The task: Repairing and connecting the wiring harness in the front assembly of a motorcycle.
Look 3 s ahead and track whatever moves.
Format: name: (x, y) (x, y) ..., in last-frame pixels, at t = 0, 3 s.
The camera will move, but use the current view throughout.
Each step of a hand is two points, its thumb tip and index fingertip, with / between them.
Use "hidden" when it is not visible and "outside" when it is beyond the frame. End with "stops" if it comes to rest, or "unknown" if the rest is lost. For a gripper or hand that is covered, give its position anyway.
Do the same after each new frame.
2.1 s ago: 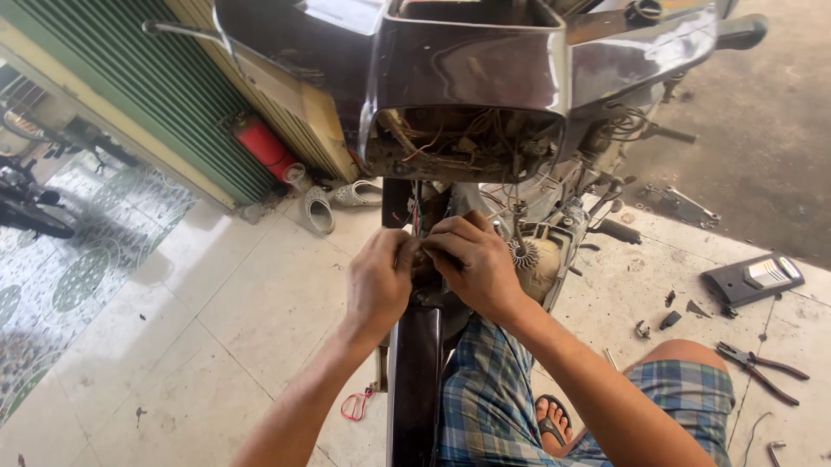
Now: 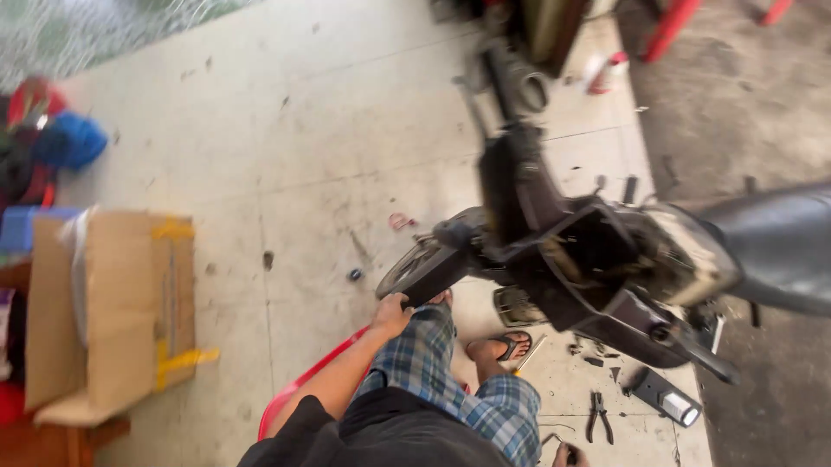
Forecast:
motorcycle handlebar and front steering assembly: (578, 266) (555, 65)
small black electrical part: (569, 455) (295, 34)
left hand: (411, 307)/(405, 297) (326, 2)/(320, 25)
right hand: (559, 439)/(564, 439) (513, 56)/(554, 74)

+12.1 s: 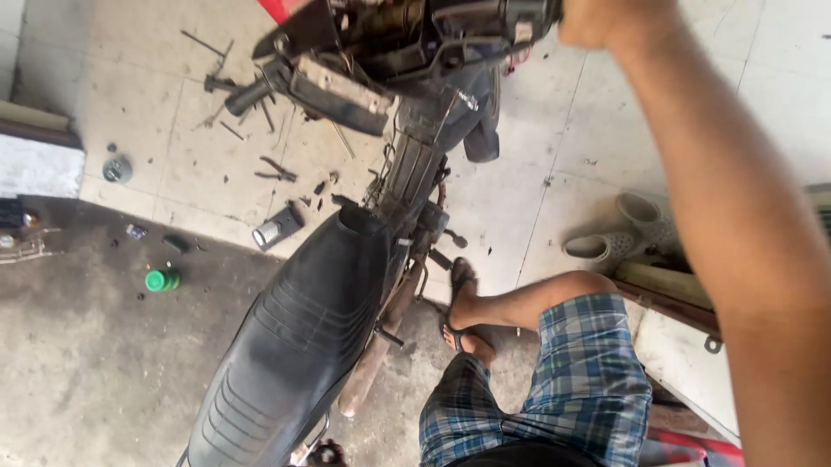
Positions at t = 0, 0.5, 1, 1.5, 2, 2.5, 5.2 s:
motorcycle handlebar and front steering assembly: hidden (379, 42) (372, 48) (382, 60) stops
small black electrical part: hidden (475, 140) outside outside outside outside hidden

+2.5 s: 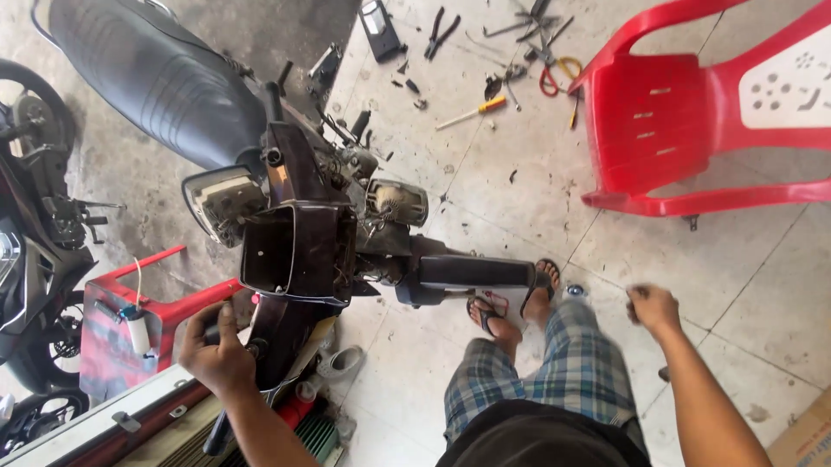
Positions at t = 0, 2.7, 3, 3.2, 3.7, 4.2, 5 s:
small black electrical part: (213, 332) hidden (161, 343) (143, 347) (101, 415) (84, 435) outside
small metal key: hidden (457, 85) (435, 56) (516, 187) (335, 408) outside outside
right hand: (630, 291)/(627, 295) (454, 88)/(460, 81) (431, 66)/(431, 53) (469, 178)/(472, 169) (335, 412)/(329, 403) outside outside

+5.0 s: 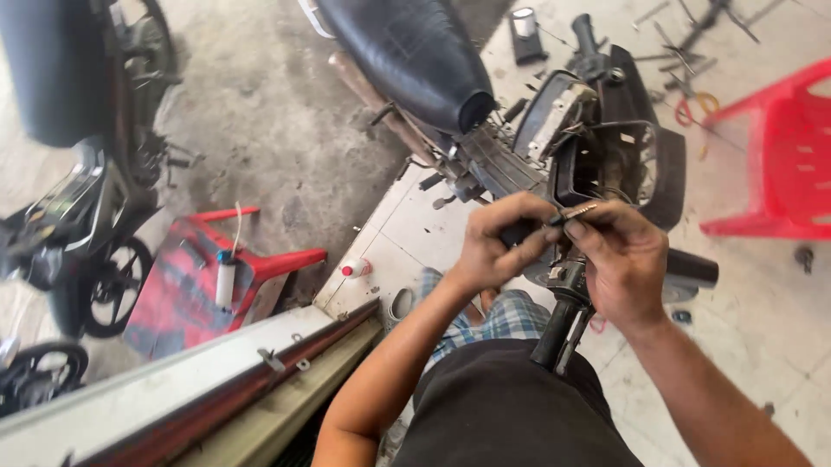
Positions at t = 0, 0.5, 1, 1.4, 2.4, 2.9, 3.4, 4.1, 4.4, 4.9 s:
motorcycle handlebar and front steering assembly: (617, 169) (617, 169) (617, 169) (617, 169) (622, 186) (625, 194) (614, 170) (622, 148) (614, 156) (633, 169)
small black electrical part: (519, 232) (502, 192) (517, 195) (534, 198) (337, 63) outside (315, 11) (401, 85) (450, 127) (556, 219)
left hand: (564, 230)/(564, 213) (517, 198)/(518, 198) (529, 201)/(531, 198) (549, 202)/(546, 199) (348, 62)/(349, 71) outside outside unknown
right hand: (572, 224)/(576, 217) (586, 250)/(597, 241) (523, 228)/(528, 221) (548, 210)/(558, 204) unknown

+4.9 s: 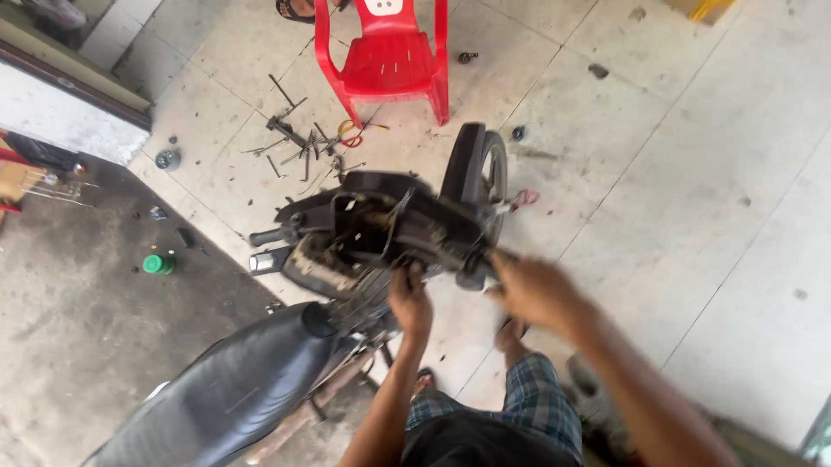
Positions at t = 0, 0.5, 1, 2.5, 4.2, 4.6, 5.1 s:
motorcycle handlebar and front steering assembly: (370, 221) (384, 192) (403, 144) (372, 225) (452, 236) (459, 227) (444, 259)
small black electrical part: (413, 274) hidden hidden (545, 179) hidden hidden hidden
red plastic chair with white back insert: (387, 62) (387, 62) (387, 62) (387, 62) (213, 72) (345, 124) (345, 124)
left hand: (414, 265)/(417, 276) (417, 249)/(429, 271) (415, 244)/(430, 259) (528, 192)/(529, 183) (410, 162)/(441, 169) (417, 164)/(438, 161) (419, 162)/(448, 167)
right hand: (493, 303)/(496, 259) (507, 286)/(496, 240) (559, 237)/(516, 222) (488, 67)/(478, 76) (202, 205)/(246, 184) (387, 193)/(399, 184) unknown

